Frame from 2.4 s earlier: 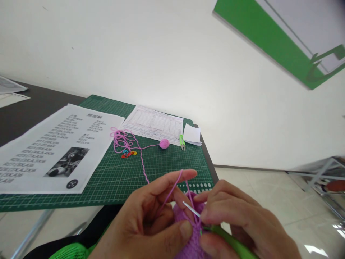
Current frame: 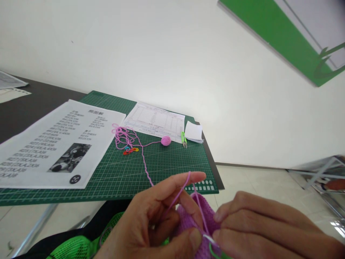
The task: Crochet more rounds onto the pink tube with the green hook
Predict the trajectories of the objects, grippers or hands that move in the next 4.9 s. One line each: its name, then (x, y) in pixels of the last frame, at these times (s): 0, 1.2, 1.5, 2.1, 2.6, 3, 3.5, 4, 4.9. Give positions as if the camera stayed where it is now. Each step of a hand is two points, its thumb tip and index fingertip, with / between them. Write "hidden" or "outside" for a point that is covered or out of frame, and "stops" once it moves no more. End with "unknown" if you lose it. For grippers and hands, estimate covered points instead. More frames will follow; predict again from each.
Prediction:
pink crocheted tube: hidden (192, 204) (200, 218) (208, 226) (211, 237) (200, 222) (195, 203) (207, 233) (214, 238)
green-handled crochet hook: hidden (212, 221) (221, 228) (245, 248) (240, 240) (236, 239) (217, 225) (227, 240) outside

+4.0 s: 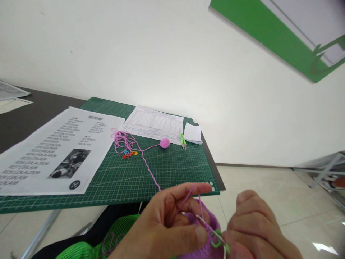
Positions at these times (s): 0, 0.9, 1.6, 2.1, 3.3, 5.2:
pink crocheted tube: (203, 235) (210, 239) (211, 235) (208, 226) (216, 244) (192, 199)
green-handled crochet hook: (222, 241) outside (233, 239) (230, 246) (235, 250) (220, 235)
left hand: (217, 232)/(210, 188) (223, 245)/(216, 199) (224, 236)/(211, 188) (220, 232)/(201, 172) (220, 240)/(207, 175) (201, 205)/(185, 165)
right hand: (213, 221)/(218, 240) (271, 239)/outside (232, 236)/(224, 230) (225, 242)/(209, 226) outside/(220, 240) (218, 210)/(205, 217)

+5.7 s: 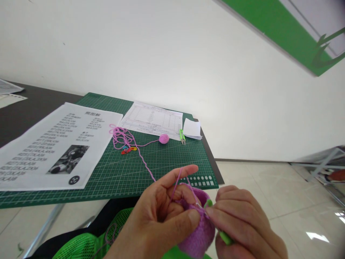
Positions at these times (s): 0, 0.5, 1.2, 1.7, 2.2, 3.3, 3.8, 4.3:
pink crocheted tube: (197, 224) (203, 231) (214, 242) (204, 229) (194, 202) (214, 249) (219, 255) outside
green-handled crochet hook: (223, 234) (234, 249) (238, 250) (235, 244) (217, 234) outside outside outside
left hand: (203, 210)/(192, 168) (210, 219)/(199, 175) (218, 243)/(209, 187) (215, 225)/(198, 172) (204, 207)/(191, 170) (228, 258)/(218, 198) outside/(222, 203) outside/(227, 210)
right hand: (216, 243)/(208, 218) (234, 251)/(215, 236) (203, 242)/(210, 245) (219, 211)/(220, 243) (217, 224)/(204, 216) outside outside outside

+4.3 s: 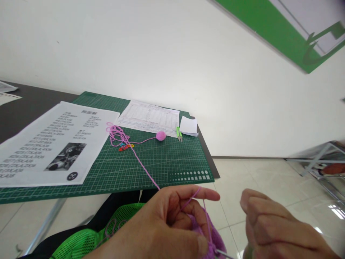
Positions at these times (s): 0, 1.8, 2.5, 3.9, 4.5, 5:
pink crocheted tube: (210, 239) (204, 225) (205, 232) (192, 206) (195, 226) (201, 230)
green-handled crochet hook: (227, 255) (221, 228) (237, 241) hidden (226, 232) (226, 235)
left hand: (219, 249)/(217, 197) (206, 219)/(191, 158) (211, 225)/(203, 168) (200, 198)/(184, 161) (203, 206)/(194, 168) (210, 216)/(205, 177)
right hand: (274, 245)/outside (229, 230)/(215, 223) outside/(220, 240) unknown

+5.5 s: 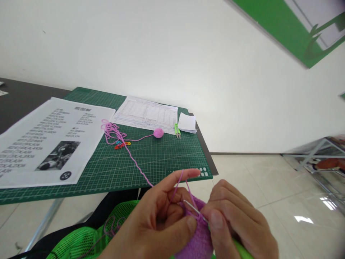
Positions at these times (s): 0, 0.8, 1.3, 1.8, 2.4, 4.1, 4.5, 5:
pink crocheted tube: (197, 229) (189, 201) (192, 229) (197, 238) (202, 236) (205, 240) (207, 238) (208, 239)
green-handled crochet hook: (224, 236) (207, 225) hidden hidden outside (230, 253) (230, 246) (226, 240)
left hand: (205, 216)/(199, 175) (199, 205)/(190, 170) (203, 223)/(201, 179) (210, 237)/(207, 185) (215, 242)/(214, 193) (211, 234)/(203, 171) (214, 231)/(205, 169) (219, 236)/(202, 166)
right hand: (199, 214)/(200, 226) (201, 220)/(198, 213) unknown

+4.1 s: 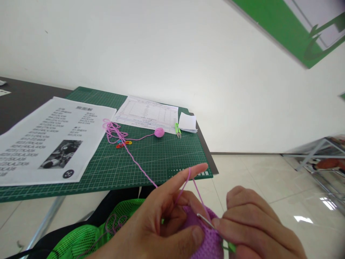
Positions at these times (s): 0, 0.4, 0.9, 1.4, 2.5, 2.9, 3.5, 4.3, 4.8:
pink crocheted tube: (205, 235) (208, 233) (209, 233) (209, 236) (206, 237) (204, 237) (193, 215) (191, 209) (197, 224)
green-handled crochet hook: (230, 245) (230, 239) (226, 234) (227, 234) (238, 241) (247, 245) (215, 225) (210, 221) (228, 237)
left hand: (212, 229)/(204, 169) (214, 226)/(206, 167) (219, 230)/(203, 164) (219, 235)/(201, 167) (211, 234)/(204, 172) (215, 234)/(205, 174) (203, 212)/(202, 169) (198, 203)/(185, 164) (204, 211)/(192, 166)
right hand: outside/(196, 235) (230, 223)/(218, 235) (223, 222)/(212, 233) (227, 220)/(214, 231) (244, 244)/(219, 238) (258, 258)/(218, 242) (225, 226)/(225, 247) (219, 235)/(204, 216) (233, 223)/(219, 237)

